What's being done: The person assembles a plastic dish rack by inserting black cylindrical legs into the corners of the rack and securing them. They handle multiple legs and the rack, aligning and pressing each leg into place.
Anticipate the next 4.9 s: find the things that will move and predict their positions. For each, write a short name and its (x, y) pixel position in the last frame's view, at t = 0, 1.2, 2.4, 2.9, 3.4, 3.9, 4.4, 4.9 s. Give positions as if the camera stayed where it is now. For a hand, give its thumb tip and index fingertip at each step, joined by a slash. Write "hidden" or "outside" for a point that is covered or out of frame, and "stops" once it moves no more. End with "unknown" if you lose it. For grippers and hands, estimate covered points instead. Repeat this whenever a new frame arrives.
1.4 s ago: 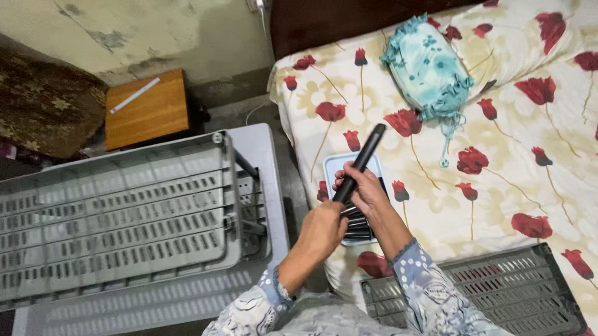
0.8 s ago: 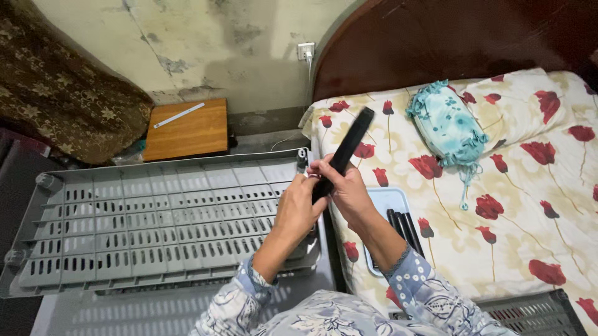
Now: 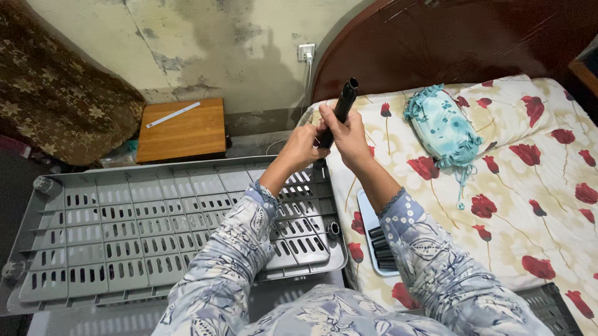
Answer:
long black plastic tube: (338, 114) (326, 111) (319, 117) stops
long black plastic tube: (412, 238) (412, 238) (412, 238) (412, 238) (412, 238) (412, 238) (417, 238) (425, 220)
left hand: (327, 152)/(325, 136) (322, 151)/(318, 140) (338, 161)/(321, 131) (405, 219)/(398, 215) (417, 266)/(409, 250) (422, 266)/(413, 253) (419, 270)/(411, 258) (423, 254)/(415, 242)
right hand: (324, 107)/(324, 118) (309, 109)/(315, 123) (350, 156)/(340, 153) (395, 212)/(380, 218) (417, 256)/(417, 255) (422, 266)/(429, 264) (423, 259)/(426, 261) (449, 230)/(444, 235)

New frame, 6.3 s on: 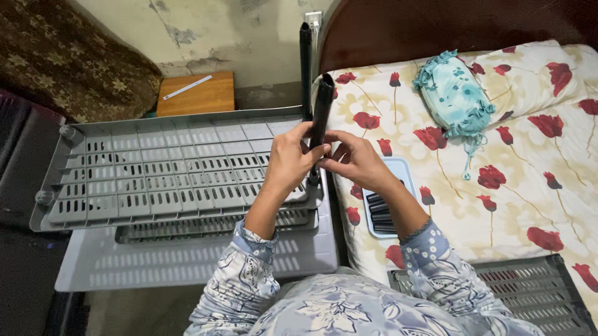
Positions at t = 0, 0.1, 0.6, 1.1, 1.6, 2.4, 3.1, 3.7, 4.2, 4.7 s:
long black plastic tube: (320, 123) (319, 125) (325, 131) (337, 126) (341, 130) (331, 132) stops
left hand: (328, 146)/(319, 127) (328, 150)/(320, 131) (330, 157)/(323, 139) (366, 122)/(345, 130) (363, 121)/(351, 125) (350, 126)/(338, 129) (316, 180)/(314, 160) (325, 184)/(322, 164) (325, 182)/(322, 161) (325, 179)/(319, 158)
right hand: (323, 164)/(323, 138) (321, 163)/(320, 142) (318, 169)/(316, 155) (318, 166)/(320, 154) (316, 167)/(320, 150) (313, 168)/(318, 161) (316, 142)/(318, 122) (311, 113)/(316, 133) (309, 110)/(314, 129) (307, 127)/(312, 141)

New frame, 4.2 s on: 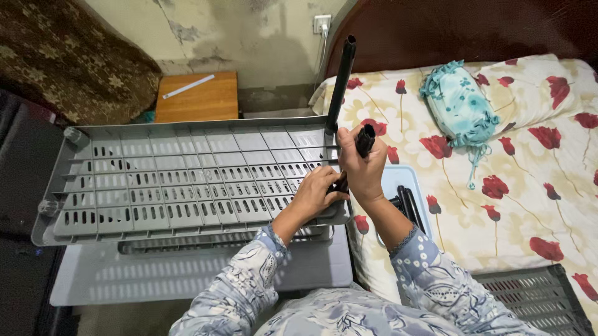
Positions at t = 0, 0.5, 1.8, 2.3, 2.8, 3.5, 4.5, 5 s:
long black plastic tube: (357, 154) (355, 153) (314, 171) stops
long black plastic tube: hidden hidden (420, 211) (420, 211) (421, 212) (429, 205) (323, 265) (216, 216)
left hand: (347, 198)/(343, 176) (347, 196)/(341, 174) (422, 248)/(419, 232) (426, 252)/(417, 239) (419, 253)/(413, 242) (430, 227)/(419, 215) (315, 304)/(307, 279) (185, 260)/(157, 233)
right hand: (342, 131)/(346, 149) (336, 145)/(339, 159) (420, 239)/(418, 240) (418, 240)/(424, 238) (417, 240)/(427, 234) (411, 244)/(421, 231) (299, 278)/(303, 272) (208, 234)/(209, 222)

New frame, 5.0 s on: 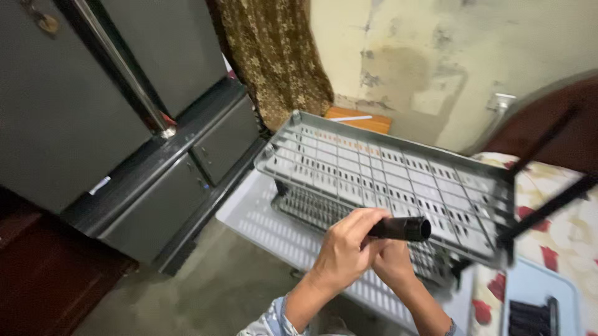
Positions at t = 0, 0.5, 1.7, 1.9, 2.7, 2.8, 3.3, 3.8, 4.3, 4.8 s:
long black plastic tube: (392, 228) (323, 133) (289, 82) (286, 81) (291, 78) (289, 75) (283, 74) (285, 74) (293, 77) (289, 90)
left hand: (388, 241)/(385, 213) (323, 145)/(318, 127) (291, 82)/(292, 68) (292, 74)/(295, 69) (305, 73)/(302, 77) (299, 70)/(300, 74) (294, 73)/(297, 69) (299, 72)/(301, 76) (304, 73)/(306, 73) (312, 143)/(307, 124)
right hand: (361, 241)/(365, 232) (313, 163)/(314, 153) (290, 105)/(296, 102) (286, 106)/(292, 92) (283, 102)/(289, 99) (282, 102)/(288, 99) (279, 103)/(287, 97) (281, 104)/(286, 103) (295, 114)/(300, 109) (323, 149)/(326, 148)

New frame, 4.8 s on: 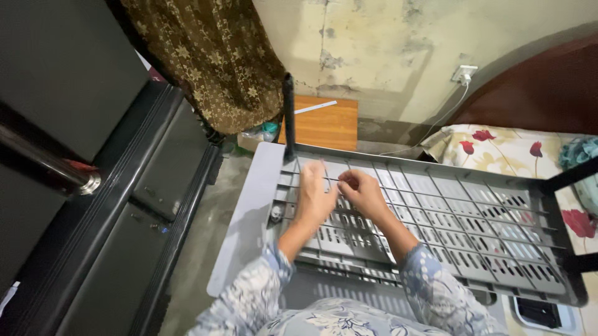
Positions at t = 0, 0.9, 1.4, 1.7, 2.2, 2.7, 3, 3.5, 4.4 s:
long black plastic tube: hidden (562, 315) (562, 315) (562, 315) (562, 315) (562, 315) (562, 315) (561, 316) outside
left hand: (332, 184)/(320, 161) (421, 292)/(426, 273) outside outside outside outside outside outside outside
right hand: (341, 184)/(342, 179) (426, 283)/(424, 264) outside outside outside outside outside outside outside

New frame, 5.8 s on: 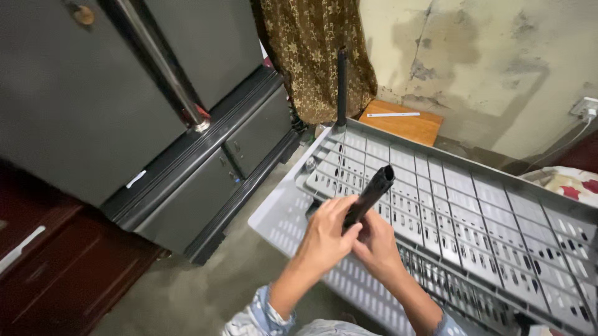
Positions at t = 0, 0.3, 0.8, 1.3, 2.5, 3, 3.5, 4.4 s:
long black plastic tube: (367, 199) (342, 142) (324, 110) (315, 103) (304, 99) (311, 103) (295, 119) (295, 119)
left hand: (359, 225)/(355, 196) (341, 166)/(338, 145) (335, 118)/(337, 105) (340, 102)/(330, 114) (337, 109)/(324, 119) (342, 108)/(338, 115) (316, 142)/(296, 118) (372, 253)/(378, 225)
right hand: (349, 232)/(352, 210) (330, 182)/(335, 172) (316, 150)/(321, 140) (314, 154)/(319, 144) (307, 149)/(314, 137) (317, 150)/(323, 142) (341, 174)/(349, 169) (384, 242)/(383, 227)

